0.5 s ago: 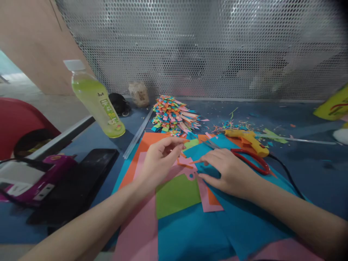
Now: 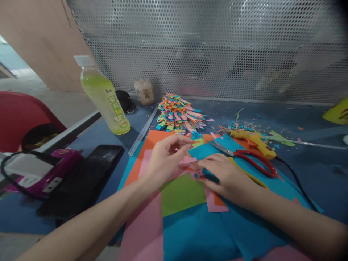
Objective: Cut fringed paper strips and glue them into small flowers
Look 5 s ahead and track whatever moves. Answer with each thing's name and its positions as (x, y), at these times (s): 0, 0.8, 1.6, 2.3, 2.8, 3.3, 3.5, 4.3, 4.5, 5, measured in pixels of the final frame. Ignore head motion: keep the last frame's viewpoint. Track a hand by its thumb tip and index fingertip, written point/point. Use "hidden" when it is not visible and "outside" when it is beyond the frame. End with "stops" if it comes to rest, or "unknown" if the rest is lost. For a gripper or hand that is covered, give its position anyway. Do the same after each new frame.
small pink paper flower with blue center: (196, 175) (212, 163) (212, 161) (212, 162) (212, 164) (212, 165) (212, 165) (212, 167) (212, 167) (217, 167)
narrow orange paper strip: hidden (197, 148) (200, 159) (202, 161) (200, 163) (200, 165) (201, 165) (205, 167) (205, 167) (207, 168)
left hand: (192, 145)/(191, 144) (194, 148)/(194, 149) (202, 159)/(208, 160) (204, 164)/(208, 156) (207, 163)/(207, 155) (210, 170)/(210, 154) (206, 165)/(209, 152) (210, 161)/(211, 152) (210, 160)/(211, 152) (200, 148)/(205, 143)
right hand: (199, 178)/(194, 170) (217, 161)/(219, 148) (216, 161)/(218, 149) (218, 161)/(218, 150) (219, 163)/(217, 152) (220, 164)/(218, 153) (219, 165)/(218, 153) (218, 167)/(215, 155) (218, 167)/(215, 155) (221, 167)/(219, 162)

